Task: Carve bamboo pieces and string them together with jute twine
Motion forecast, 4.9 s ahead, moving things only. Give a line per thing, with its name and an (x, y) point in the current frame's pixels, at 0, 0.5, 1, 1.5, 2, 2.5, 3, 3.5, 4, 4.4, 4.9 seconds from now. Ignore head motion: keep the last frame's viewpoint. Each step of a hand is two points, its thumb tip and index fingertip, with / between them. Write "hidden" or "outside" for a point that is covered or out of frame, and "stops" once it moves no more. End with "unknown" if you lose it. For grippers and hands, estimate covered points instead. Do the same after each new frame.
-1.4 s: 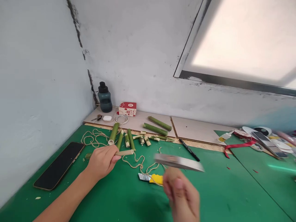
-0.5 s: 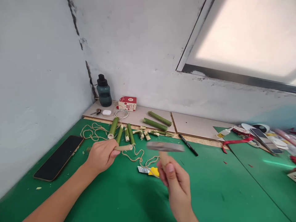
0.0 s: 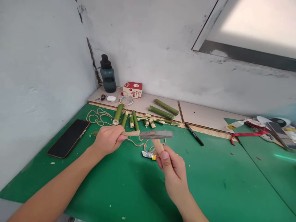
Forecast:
wooden-handled hammer: (158, 147) (167, 144) (195, 151) (174, 149) (161, 150) (175, 151) (204, 161) (186, 148) (166, 148) (213, 158) (194, 151)
right hand: (169, 152)/(158, 160) (172, 150)/(161, 159) (184, 153)/(169, 158) (175, 155)/(163, 162) (177, 153)/(166, 165) (184, 158)/(170, 166) (186, 158)/(169, 167) (184, 156)/(170, 163) (181, 154)/(169, 162) (190, 156)/(173, 162) (188, 157)/(171, 163)

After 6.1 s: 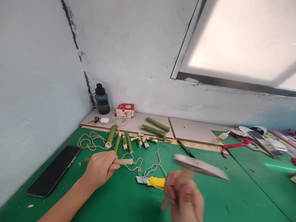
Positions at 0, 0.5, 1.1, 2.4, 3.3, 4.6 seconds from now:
wooden-handled hammer: (184, 178) (183, 157) (188, 166) stops
wooden-handled carving chisel: (123, 162) (122, 158) (125, 167) (147, 176) (150, 193) (139, 199)
long notched bamboo tube: (91, 160) (89, 163) (90, 166) (124, 170) (115, 173) (119, 182)
left hand: (118, 164)/(114, 165) (116, 160)/(112, 164) (119, 162)/(117, 161) (131, 170)/(133, 163) (127, 168)/(117, 176) (129, 174)/(120, 181)
right hand: (177, 179)/(162, 186) (179, 149)/(176, 154) (175, 151)/(179, 148) (143, 181)/(145, 175) (142, 197)/(138, 192) (135, 200)/(126, 196)

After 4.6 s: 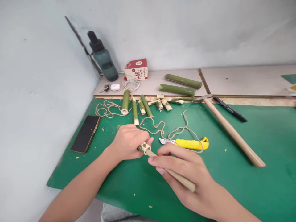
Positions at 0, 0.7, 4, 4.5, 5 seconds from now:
wooden-handled carving chisel: (169, 170) (214, 161) (158, 144) stops
long notched bamboo tube: (141, 146) (110, 137) (118, 159) (138, 137) (138, 137)
left hand: (151, 139)/(142, 145) (118, 132)/(111, 145) (131, 190)/(128, 171) unknown
right hand: (162, 166)/(150, 163) (185, 152)/(182, 150) (218, 157)/(184, 132) unknown

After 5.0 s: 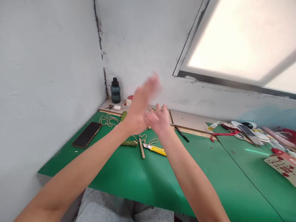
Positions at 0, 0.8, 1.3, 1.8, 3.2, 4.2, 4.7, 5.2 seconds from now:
stubby bamboo piece: hidden (145, 124) (154, 123) (156, 129) (154, 131) (154, 134) stops
short bamboo piece with peeled end: (149, 124) (149, 124) hidden hidden (152, 121) (150, 131) stops
short green bamboo tube: (155, 123) (155, 123) (155, 123) (155, 123) (155, 123) (156, 128) (156, 128) (160, 129)
left hand: (153, 103)/(156, 92) (146, 126)/(146, 123) (154, 122)/(154, 122) (156, 128)/(155, 128) (153, 120)/(152, 118) (150, 125)/(151, 122) (146, 124)/(148, 120) (147, 125)/(148, 123)
right hand: (154, 99)/(143, 94) (158, 130)/(156, 125) (156, 129)/(157, 122) (156, 129)/(155, 126) (153, 133)/(154, 131) (158, 129)/(157, 125) (158, 129)/(155, 126) (159, 128)/(158, 126)

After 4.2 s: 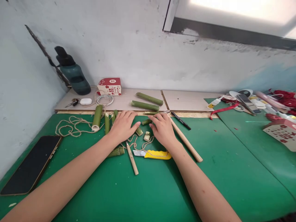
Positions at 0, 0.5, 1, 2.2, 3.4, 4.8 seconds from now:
short green bamboo tube: (147, 122) (147, 124) (153, 131) (151, 133) stops
pointed bamboo piece: (151, 113) (151, 113) (151, 113) (154, 116) (155, 124) (146, 115)
left hand: (139, 121)/(138, 115) (132, 120)/(135, 114) (135, 122)/(135, 117) (137, 120)/(138, 114) (140, 123)/(143, 116) (113, 94)/(112, 93)
right hand: (151, 123)/(148, 117) (150, 125)/(146, 121) (152, 130)/(150, 126) (154, 121)/(147, 116) (158, 126)/(159, 123) (157, 121)/(154, 118)

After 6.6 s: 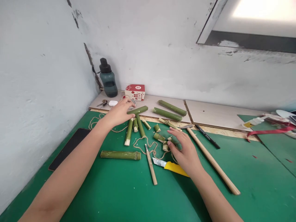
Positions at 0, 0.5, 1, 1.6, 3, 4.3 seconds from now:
long notched bamboo tube: (120, 155) (120, 155) (120, 155) (120, 155) (117, 149) (123, 143)
slim bamboo tube with carved ends: (129, 131) (129, 131) (125, 133) (131, 115) (164, 134) (162, 133)
left hand: (134, 115)/(136, 108) (136, 128)/(125, 127) (131, 132)/(129, 129) (135, 115)/(132, 113) (134, 160)/(137, 155) (131, 152)/(120, 155)
right hand: (169, 140)/(166, 132) (171, 140)/(172, 127) (172, 139)/(173, 126) (181, 136)/(181, 124) (171, 139)/(171, 136) (170, 139)/(170, 136)

